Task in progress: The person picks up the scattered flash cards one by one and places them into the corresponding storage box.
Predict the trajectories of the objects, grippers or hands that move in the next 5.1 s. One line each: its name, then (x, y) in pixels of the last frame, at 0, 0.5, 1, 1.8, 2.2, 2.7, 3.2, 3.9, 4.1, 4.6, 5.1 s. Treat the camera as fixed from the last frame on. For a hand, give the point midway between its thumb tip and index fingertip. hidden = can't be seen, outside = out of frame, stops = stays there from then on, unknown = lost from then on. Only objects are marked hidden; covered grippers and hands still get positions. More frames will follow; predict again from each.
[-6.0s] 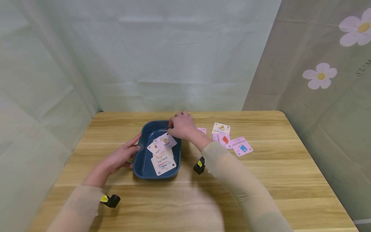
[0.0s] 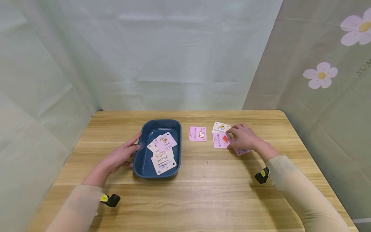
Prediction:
right hand: (221, 140) (222, 140) (222, 140) (223, 137) (222, 135) (224, 134) (225, 136) (226, 137) (227, 136) (226, 134) (224, 132)

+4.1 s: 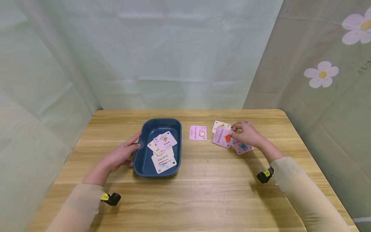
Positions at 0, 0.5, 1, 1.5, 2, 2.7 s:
pink notebook flash card with red picture: (223, 137) (223, 135) (221, 132) (219, 129) (214, 128) (206, 128)
right hand: (227, 136) (226, 133) (224, 131) (222, 129) (217, 128) (210, 127)

